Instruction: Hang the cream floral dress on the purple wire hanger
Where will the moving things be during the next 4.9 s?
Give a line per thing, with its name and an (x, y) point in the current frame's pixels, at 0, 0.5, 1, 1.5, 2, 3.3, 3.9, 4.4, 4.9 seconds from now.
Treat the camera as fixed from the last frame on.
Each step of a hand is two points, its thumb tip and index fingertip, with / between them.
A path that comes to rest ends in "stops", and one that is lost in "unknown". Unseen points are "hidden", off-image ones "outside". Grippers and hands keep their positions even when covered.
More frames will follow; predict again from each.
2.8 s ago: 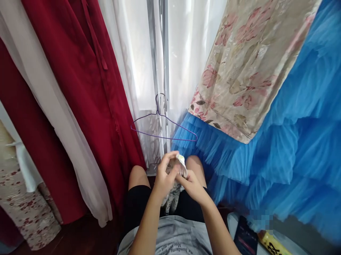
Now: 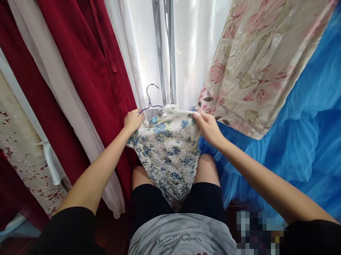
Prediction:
cream floral dress: (168, 152) (121, 183) (175, 154) (179, 159) (175, 157) (177, 152) (175, 150) (174, 150) (183, 153)
purple wire hanger: (152, 111) (137, 142) (186, 113) (174, 124) (181, 119) stops
left hand: (142, 113)/(140, 117) (169, 124)/(170, 111) (156, 127)/(162, 129) (167, 168)/(165, 166) (169, 177)/(168, 174) (177, 157)/(179, 152) (169, 113)/(169, 118) (165, 111)/(166, 115) (149, 146)/(149, 148)
right hand: (196, 113)/(197, 124) (175, 153)/(174, 121) (205, 130)/(207, 119) (194, 140)/(192, 117) (180, 170)/(180, 176) (180, 122)/(179, 127) (180, 127)/(178, 134) (177, 129)/(180, 134) (185, 143)/(187, 148)

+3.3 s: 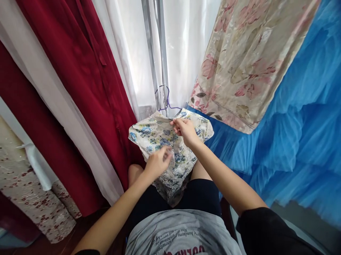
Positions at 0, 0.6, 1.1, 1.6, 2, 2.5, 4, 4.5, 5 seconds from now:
cream floral dress: (170, 150) (168, 149) (168, 149) (177, 150) (191, 164) (190, 187) (173, 152) (169, 155) (167, 151)
left hand: (171, 155)/(173, 150) (161, 111)/(161, 115) (157, 108)/(158, 113) (142, 145)/(143, 148) (182, 149)/(185, 152) (182, 160)/(193, 169) (151, 123)/(149, 123) (143, 116)/(143, 124) (127, 127)/(128, 130)
right hand: (173, 120)/(172, 125) (173, 124)/(172, 132) (170, 126)/(173, 132) (179, 140)/(180, 145) (205, 150)/(202, 155) (197, 170)/(190, 167) (198, 119)/(200, 114) unknown

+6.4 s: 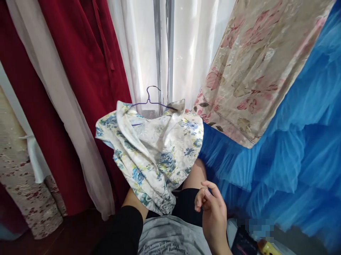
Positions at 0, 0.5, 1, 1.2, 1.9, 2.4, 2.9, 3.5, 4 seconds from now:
cream floral dress: (152, 156) (160, 155) (159, 159) (159, 161) (162, 157) (159, 155) (163, 158) (158, 151) (176, 171)
purple wire hanger: (149, 112) (161, 111) (164, 128) stops
right hand: (206, 189)/(202, 185) (183, 192)/(177, 198) (173, 189)/(175, 198) (169, 176)/(172, 182) (163, 179)/(165, 189) (164, 126)/(165, 133) (167, 126)/(166, 134) (158, 147)/(162, 154) (192, 162)/(194, 171)

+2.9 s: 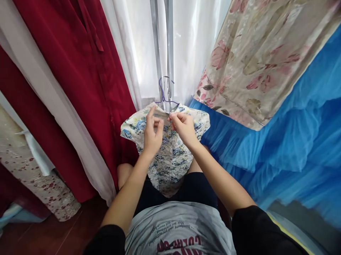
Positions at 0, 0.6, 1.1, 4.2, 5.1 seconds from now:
cream floral dress: (167, 147) (162, 140) (180, 159) (166, 144) (124, 172)
purple wire hanger: (165, 108) (165, 108) (165, 108) (165, 108) (140, 129)
left hand: (164, 124)/(162, 116) (112, 116)/(114, 118) (164, 144)/(165, 145) (141, 108)/(138, 113) (175, 98)/(176, 99)
right hand: (170, 114)/(169, 122) (162, 137)/(166, 143) (196, 150)/(199, 158) (200, 115)/(200, 123) (176, 138)/(174, 111)

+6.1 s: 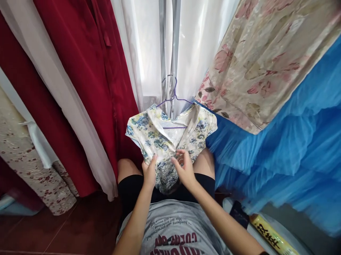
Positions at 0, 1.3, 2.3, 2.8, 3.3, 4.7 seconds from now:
cream floral dress: (169, 145) (174, 143) (180, 143) (182, 164) (175, 162) (156, 147)
left hand: (156, 155)/(153, 151) (173, 146)/(175, 143) (152, 136)/(153, 142) (187, 134)/(187, 139) (165, 162)/(160, 165) (126, 116)/(130, 117)
right hand: (178, 154)/(179, 149) (181, 111)/(180, 114) (189, 135)/(189, 140) (196, 137)/(189, 144) (186, 134)/(185, 135) (175, 126)/(179, 127)

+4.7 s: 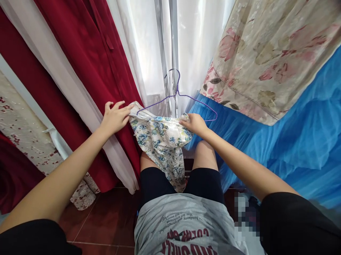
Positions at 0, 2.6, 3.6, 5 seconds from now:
purple wire hanger: (177, 107) hidden (171, 110) (171, 110)
right hand: (180, 122)/(185, 123) (223, 180)/(209, 162) (187, 160)/(182, 161) (187, 148)/(188, 154)

